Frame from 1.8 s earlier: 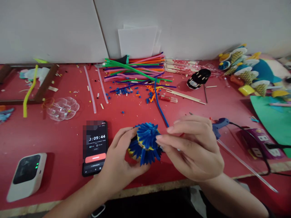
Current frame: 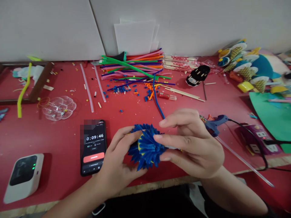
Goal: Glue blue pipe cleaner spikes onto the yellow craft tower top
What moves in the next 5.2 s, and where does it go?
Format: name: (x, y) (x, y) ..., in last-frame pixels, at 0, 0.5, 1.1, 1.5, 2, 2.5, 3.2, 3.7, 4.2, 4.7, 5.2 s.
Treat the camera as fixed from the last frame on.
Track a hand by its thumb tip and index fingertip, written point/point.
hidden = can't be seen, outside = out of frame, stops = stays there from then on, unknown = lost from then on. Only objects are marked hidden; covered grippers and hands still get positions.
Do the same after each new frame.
blue and yellow craft tower: (146, 146) (146, 146) (143, 144) (143, 143) (142, 143) (142, 141) (142, 142) (142, 143) (141, 139) (115, 122) (132, 139)
left hand: (141, 158)/(143, 135) (141, 158)/(143, 134) (141, 155)/(140, 131) (142, 155)/(140, 130) (142, 155)/(140, 130) (144, 156)/(139, 128) (144, 157)/(139, 130) (144, 157)/(140, 130) (149, 157)/(139, 130) (119, 129)/(110, 114) (130, 155)/(123, 120)
right hand: (163, 150)/(155, 141) (162, 146)/(156, 142) (158, 146)/(157, 150) (156, 145)/(156, 146) (156, 144)/(155, 146) (164, 147)/(159, 148) (158, 146)/(152, 146) (160, 148)/(155, 149) unknown

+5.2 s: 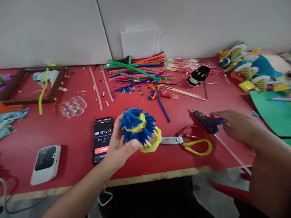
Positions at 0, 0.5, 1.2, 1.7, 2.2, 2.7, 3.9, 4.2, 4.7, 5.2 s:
blue and yellow craft tower: (139, 130) (142, 132) (140, 134) (140, 134) (142, 134) (143, 134) (150, 144) (150, 144) (149, 141) (148, 138)
left hand: (138, 140)/(131, 115) (150, 144)/(137, 120) (146, 145)/(139, 122) (147, 145)/(139, 123) (149, 147)/(140, 124) (151, 148)/(142, 124) (163, 165)/(156, 129) (162, 164)/(156, 131) (159, 157)/(151, 125) (159, 153)/(152, 123)
right hand: (217, 113)/(212, 116) (156, 139)/(153, 139) (152, 141)/(150, 141) (150, 141)/(151, 142) (148, 145)/(150, 133) (153, 141)/(150, 135) (161, 148)/(152, 141) (160, 151)/(152, 144) (156, 150)/(150, 132) (157, 142)/(158, 137)

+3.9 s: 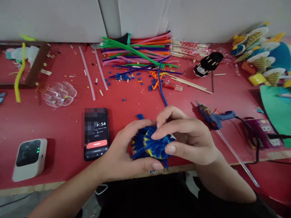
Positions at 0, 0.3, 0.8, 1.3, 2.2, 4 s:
blue and yellow craft tower: (150, 144) (149, 144) (148, 140) (148, 136) (142, 133) (139, 132)
left hand: (163, 168)/(157, 126) (162, 166)/(157, 128) (159, 157)/(151, 121) (160, 154)/(153, 118) (151, 147)/(142, 115) (116, 151)/(132, 137)
right hand: (164, 151)/(152, 141) (162, 155)/(153, 144) (157, 151)/(151, 130) (158, 142)/(160, 137) (157, 154)/(160, 112) (135, 147)/(144, 112)

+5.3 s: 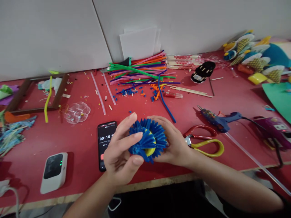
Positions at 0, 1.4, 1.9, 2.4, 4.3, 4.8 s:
blue and yellow craft tower: (148, 139) (145, 139) (146, 139) (146, 138) (147, 133) (148, 134)
blue hot glue gun: (218, 121) (218, 121) (218, 121) (218, 121) (209, 142) (201, 150)
left hand: (142, 161)/(137, 138) (134, 146)/(121, 128) unknown
right hand: (145, 155)/(147, 122) (146, 157)/(148, 140) (148, 155)/(149, 137) (148, 149)/(149, 123) (187, 140)/(187, 139) (193, 152)/(183, 144)

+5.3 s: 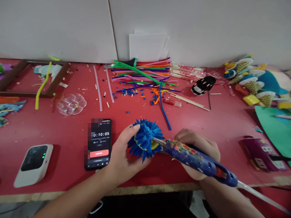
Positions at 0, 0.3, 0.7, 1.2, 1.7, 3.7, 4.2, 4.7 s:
blue and yellow craft tower: (145, 139) (146, 139) (145, 139) (143, 136) (141, 134) (143, 134) (139, 131) (121, 122)
blue hot glue gun: (196, 159) (197, 159) (195, 160) (191, 161) (190, 162) hidden hidden (223, 134)
left hand: (149, 151)/(139, 125) (149, 151)/(140, 125) (147, 151)/(138, 125) (146, 149)/(133, 123) (146, 147)/(131, 121) (147, 146)/(138, 123) (144, 142)/(129, 118) (129, 131)/(99, 110)
right hand: (182, 153)/(180, 153) (183, 147)/(181, 152) (180, 150)/(180, 152) (181, 148)/(181, 154) (181, 153)/(181, 156) unknown

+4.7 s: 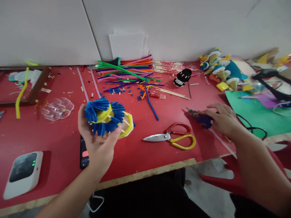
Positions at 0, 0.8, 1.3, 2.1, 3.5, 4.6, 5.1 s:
blue and yellow craft tower: (108, 117) (115, 124) (121, 126) (117, 122) (130, 129) (147, 149) (149, 149)
blue hot glue gun: (202, 118) (194, 115) stops
short blue pipe cleaner piece: hidden hidden hidden (147, 130) (148, 114) (145, 123) (146, 125)
left hand: (117, 126)/(85, 109) (130, 133)/(89, 115) (134, 135)/(102, 116) (128, 131)/(101, 111) (140, 145)/(121, 110) (147, 173)/(149, 130) (148, 173)/(150, 130)
right hand: (206, 117)/(201, 114) (136, 127)/(133, 133) (146, 125)/(138, 127) (148, 119)/(138, 116) (146, 112)/(147, 111) (145, 118)/(146, 121) (144, 115)/(144, 116)

